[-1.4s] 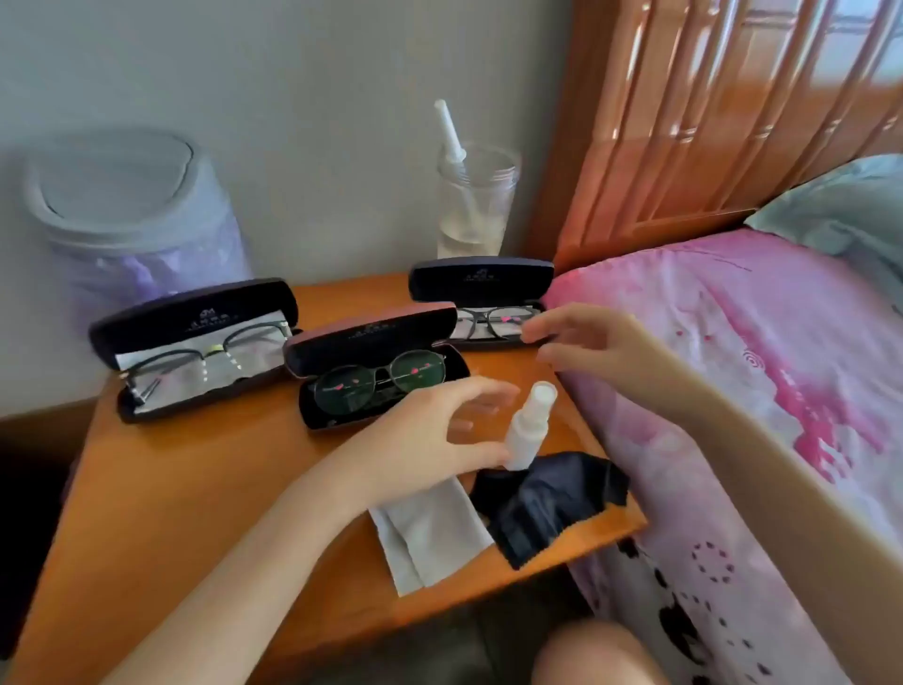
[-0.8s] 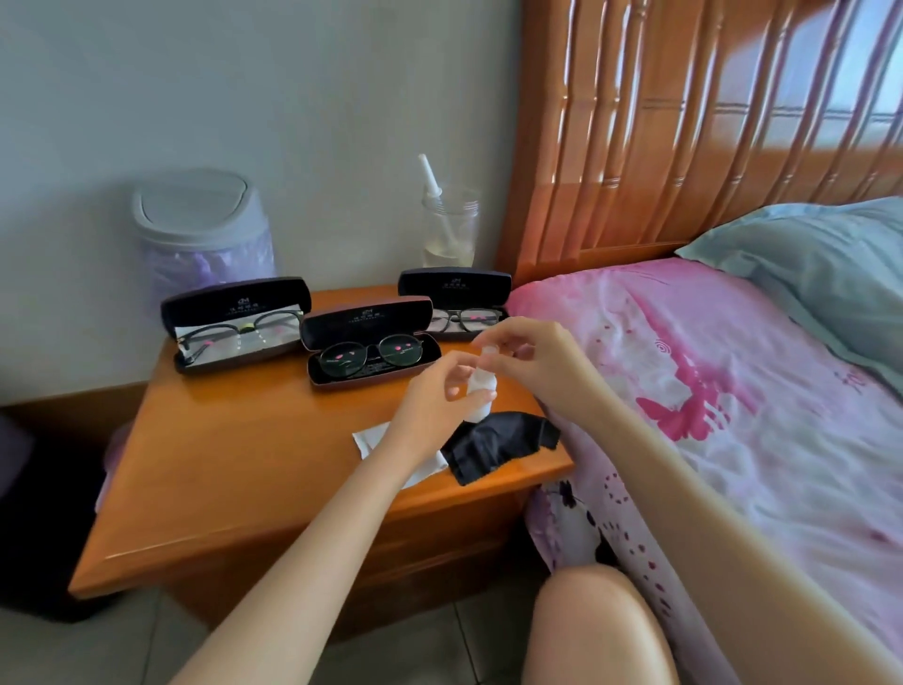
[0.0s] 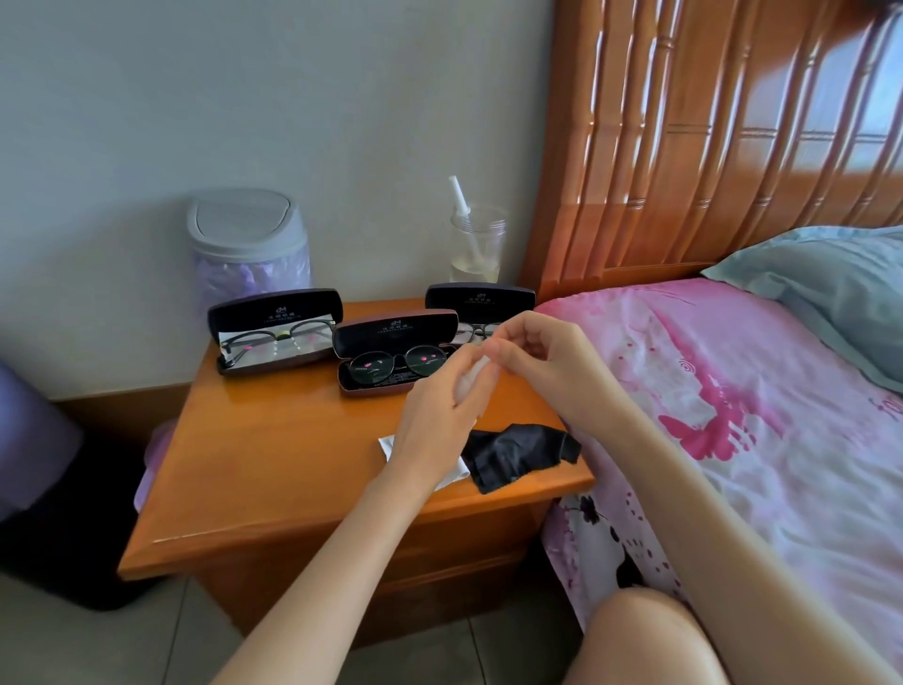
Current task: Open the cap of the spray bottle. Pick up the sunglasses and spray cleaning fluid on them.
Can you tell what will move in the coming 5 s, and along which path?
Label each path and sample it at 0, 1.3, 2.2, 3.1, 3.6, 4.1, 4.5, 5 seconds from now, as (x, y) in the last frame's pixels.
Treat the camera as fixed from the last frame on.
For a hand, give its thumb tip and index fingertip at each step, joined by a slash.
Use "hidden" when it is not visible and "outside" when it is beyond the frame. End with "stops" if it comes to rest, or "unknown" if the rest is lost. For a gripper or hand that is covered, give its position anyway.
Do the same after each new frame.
white spray bottle: (471, 377) (451, 383) (501, 369) (525, 357) (486, 353) (477, 353) (465, 347) (461, 338)
round-framed sunglasses: (398, 363) (398, 363) (399, 360) (401, 330) (378, 350) (370, 351) (362, 345) (346, 340)
left hand: (500, 357)/(510, 350) (471, 384)/(463, 365) (393, 364)/(389, 335) (392, 337)/(393, 313) (371, 363)/(372, 334) (350, 387)/(327, 323) (342, 381)/(317, 319) (328, 373)/(301, 310)
right hand: (483, 340)/(484, 348) (506, 339)/(493, 349) (501, 344)/(492, 345) (489, 338)/(492, 339) (446, 328)/(434, 340) (435, 331)/(427, 351) (429, 316)/(417, 342) (425, 313)/(418, 328)

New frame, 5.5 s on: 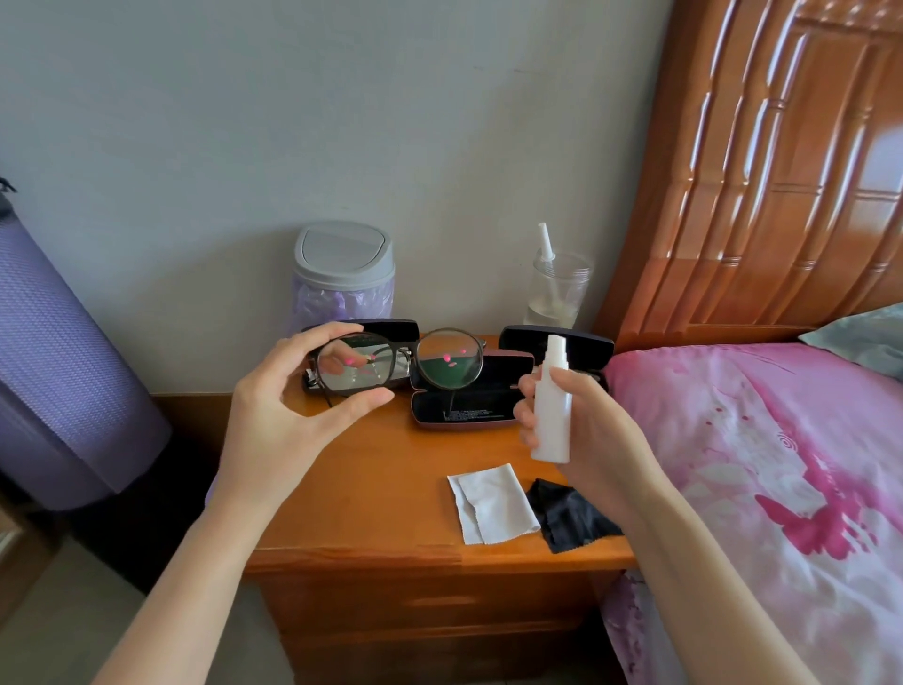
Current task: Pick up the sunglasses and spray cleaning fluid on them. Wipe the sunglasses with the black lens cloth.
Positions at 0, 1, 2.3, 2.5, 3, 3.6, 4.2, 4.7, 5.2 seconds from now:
white spray bottle: (553, 403) (555, 426) (478, 411) (467, 423) (582, 404) (616, 434) stops
round-framed sunglasses: (405, 357) (423, 372) (445, 388) (442, 390) (442, 390) (445, 393) (443, 395) (441, 392) (451, 399)
black lens cloth: (574, 514) (574, 514) (574, 514) (574, 514) (574, 514) (574, 514) (576, 506) (550, 411) (498, 411)
left hand: (385, 392)/(356, 325) (404, 404)/(378, 340) (435, 416)/(408, 358) (433, 418)/(407, 360) (428, 424)/(401, 362) (430, 424)/(403, 364) (427, 427)/(398, 365) (424, 426)/(396, 363) (440, 435)/(406, 380)
right hand: (543, 370)/(524, 368) (550, 387)/(529, 339) (456, 426)/(446, 363) (445, 436)/(433, 376) (575, 399)/(602, 333) (596, 436)/(646, 379) (556, 486)/(561, 483) (585, 379)/(555, 382) (509, 397)/(495, 385)

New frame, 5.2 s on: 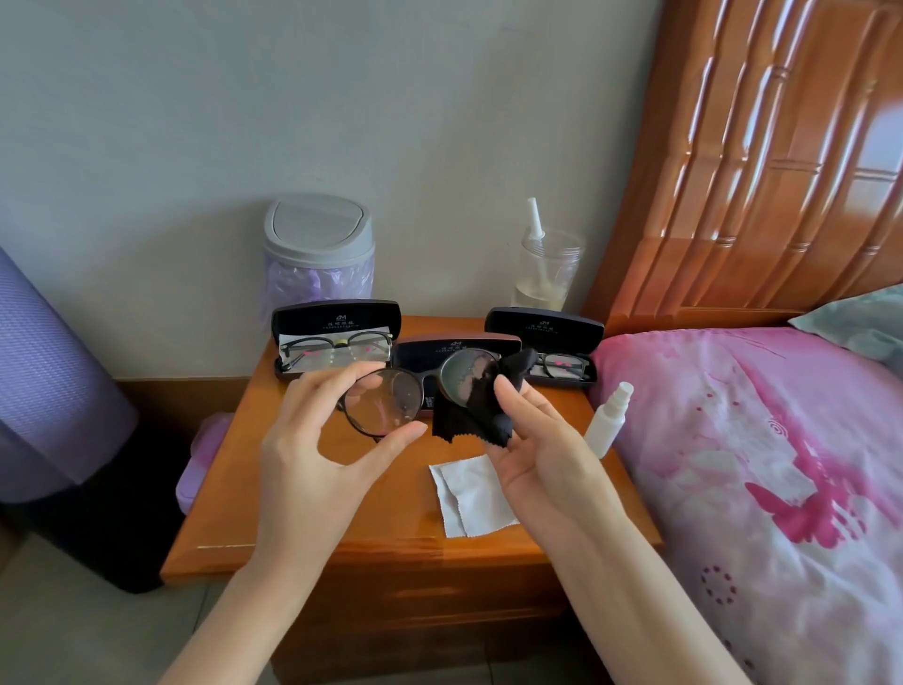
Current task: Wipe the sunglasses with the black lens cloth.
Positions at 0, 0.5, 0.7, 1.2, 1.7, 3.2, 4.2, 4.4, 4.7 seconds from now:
round-framed sunglasses: (430, 386) (431, 395) (434, 389) (421, 381) (434, 386) (416, 388) (419, 411) stops
black lens cloth: (480, 401) (474, 392) (481, 387) (463, 389) (479, 392) (448, 366) (431, 376) (426, 375) (413, 362)
left hand: (418, 425)/(382, 365) (430, 437)/(390, 378) (441, 435)/(394, 379) (424, 423)/(381, 373) (442, 435)/(397, 378) (414, 385)/(414, 367) (419, 408)/(423, 391) (425, 410)/(430, 395) (418, 407)/(419, 392)
right hand: (494, 384)/(479, 370) (461, 363)/(460, 364) (481, 340)/(476, 371) (465, 365)/(464, 353) (480, 334)/(471, 359) (484, 330)/(440, 338) (429, 378)/(421, 371) (424, 356)/(420, 362) (403, 337)/(406, 348)

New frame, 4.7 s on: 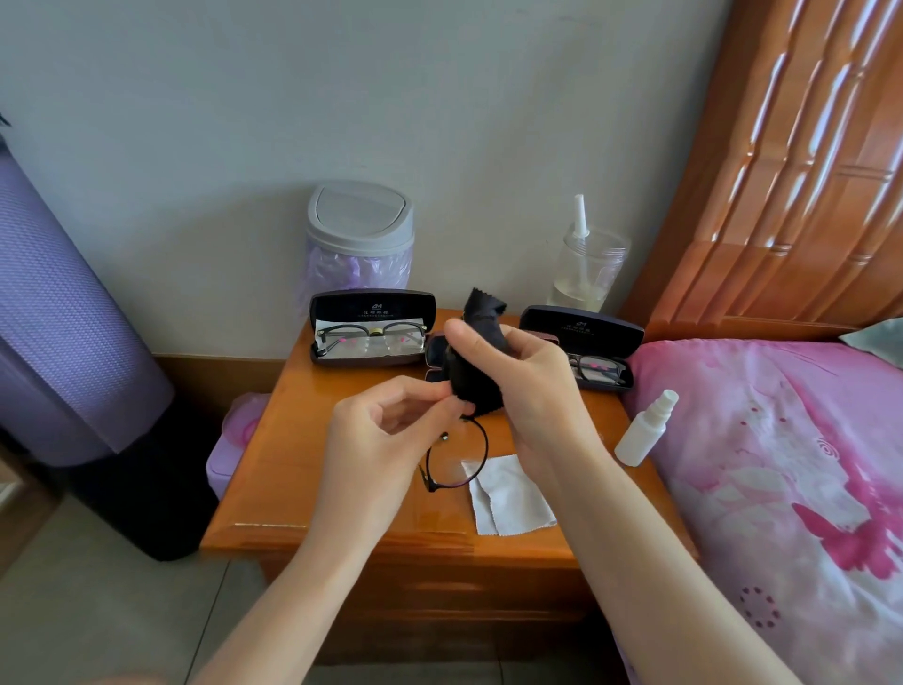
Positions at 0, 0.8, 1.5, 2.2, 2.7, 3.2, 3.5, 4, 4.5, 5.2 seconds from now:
round-framed sunglasses: (461, 407) (461, 408) (445, 388) (449, 385) (449, 383) (446, 381) (446, 381) (433, 369) (443, 377) (422, 374)
black lens cloth: (478, 356) (490, 377) (496, 424) (439, 469) (453, 457) (452, 444) (449, 443) (454, 449) (438, 463) (466, 462)
left hand: (464, 401)/(466, 387) (461, 402)/(467, 386) (435, 379)/(433, 361) (442, 395)/(441, 374) (445, 395)/(454, 371) (435, 393)/(454, 373) (435, 396)/(458, 377) (425, 375)/(450, 356) (428, 380)/(457, 371) (403, 380)/(424, 365)
right hand: (451, 330)/(451, 341) (462, 330)/(467, 356) (515, 387)/(475, 396) (440, 441)/(437, 425) (452, 422)/(430, 409) (464, 408)/(432, 411) (458, 409)/(435, 402) (476, 416)/(439, 412) (441, 430)/(428, 407) (461, 455)/(447, 437)

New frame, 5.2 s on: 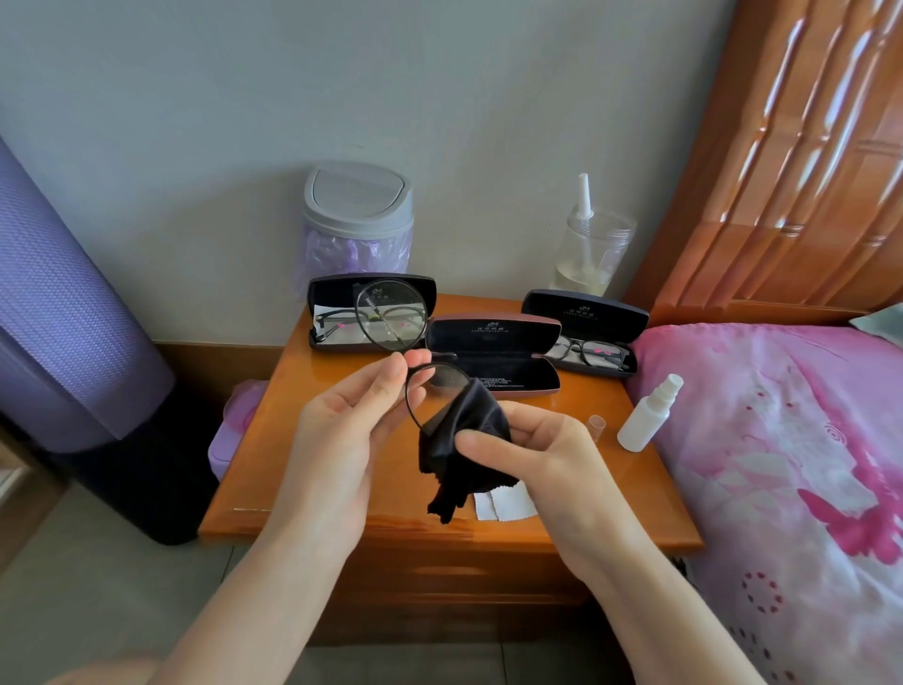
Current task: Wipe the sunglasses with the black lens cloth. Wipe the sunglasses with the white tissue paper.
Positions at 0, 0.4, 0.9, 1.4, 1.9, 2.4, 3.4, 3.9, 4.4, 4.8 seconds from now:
round-framed sunglasses: (419, 357) (434, 361) (434, 361) (421, 362) (430, 365) (436, 370) (400, 357) (403, 362) (407, 364) (412, 366)
black lens cloth: (464, 446) (469, 429) (450, 431) (461, 441) (445, 462) (452, 447) (594, 465) stops
left hand: (400, 364)/(422, 348) (417, 370)/(441, 356) (415, 373)/(442, 363) (404, 367)/(428, 359) (412, 370)/(442, 369) (412, 378)/(445, 377) (376, 348)/(398, 346) (380, 354)/(402, 351) (384, 358)/(409, 355) (390, 361)/(415, 357)
right hand: (459, 440)/(446, 421) (472, 389)/(449, 380) (425, 401)/(418, 388) (477, 410)/(447, 407) (432, 436)/(419, 432) (426, 414)/(419, 407) (580, 455)/(582, 416) (473, 457)/(494, 449) (496, 463)/(495, 467) (512, 450)/(503, 457)

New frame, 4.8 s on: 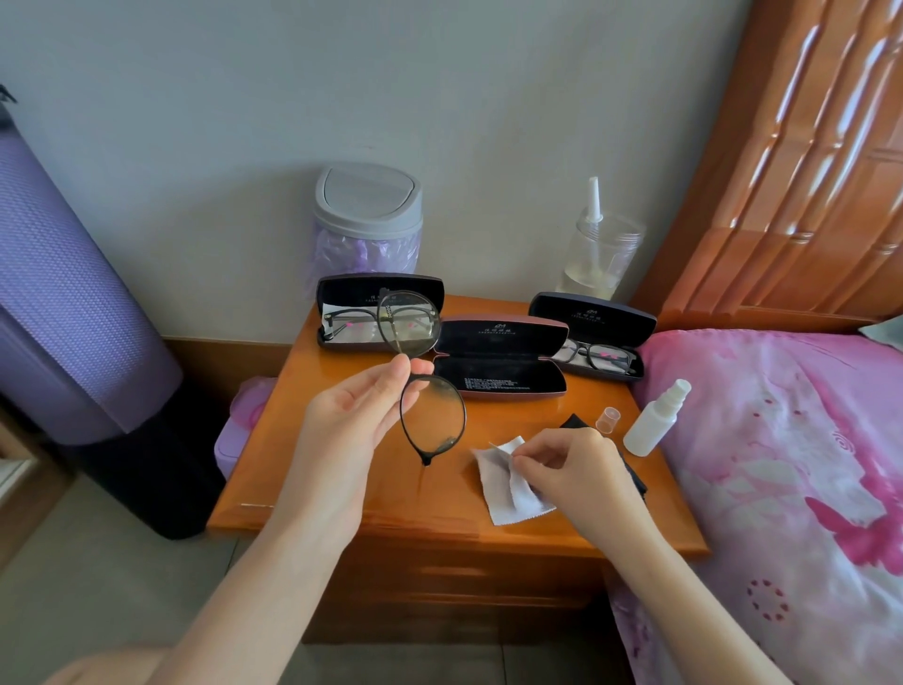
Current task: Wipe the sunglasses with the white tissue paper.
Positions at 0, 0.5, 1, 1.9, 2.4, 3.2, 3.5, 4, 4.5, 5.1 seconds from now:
round-framed sunglasses: (422, 366) (425, 367) (421, 366) (437, 374) (440, 376) (451, 382) (445, 378) (440, 373) (429, 371) (436, 375)
white tissue wipe: (514, 482) (489, 445) (422, 419) (438, 431) (440, 431) (457, 435) (454, 432) (456, 430) (450, 449) (460, 427)
left hand: (401, 360)/(425, 357) (405, 365)/(429, 361) (407, 367)/(433, 369) (424, 373)/(449, 375) (429, 375)/(453, 371) (447, 378)/(475, 385) (435, 374)/(459, 373) (421, 369)/(448, 363) (410, 366)/(437, 367) (423, 371)/(454, 375)
right hand: (518, 451)/(509, 458) (528, 401)/(516, 410) (471, 388)/(445, 387) (435, 430)/(456, 380) (440, 420)/(430, 412) (437, 416)/(433, 412) (459, 395)/(428, 398) (436, 407)/(423, 405) (430, 446)/(426, 451) (444, 400)/(429, 408)

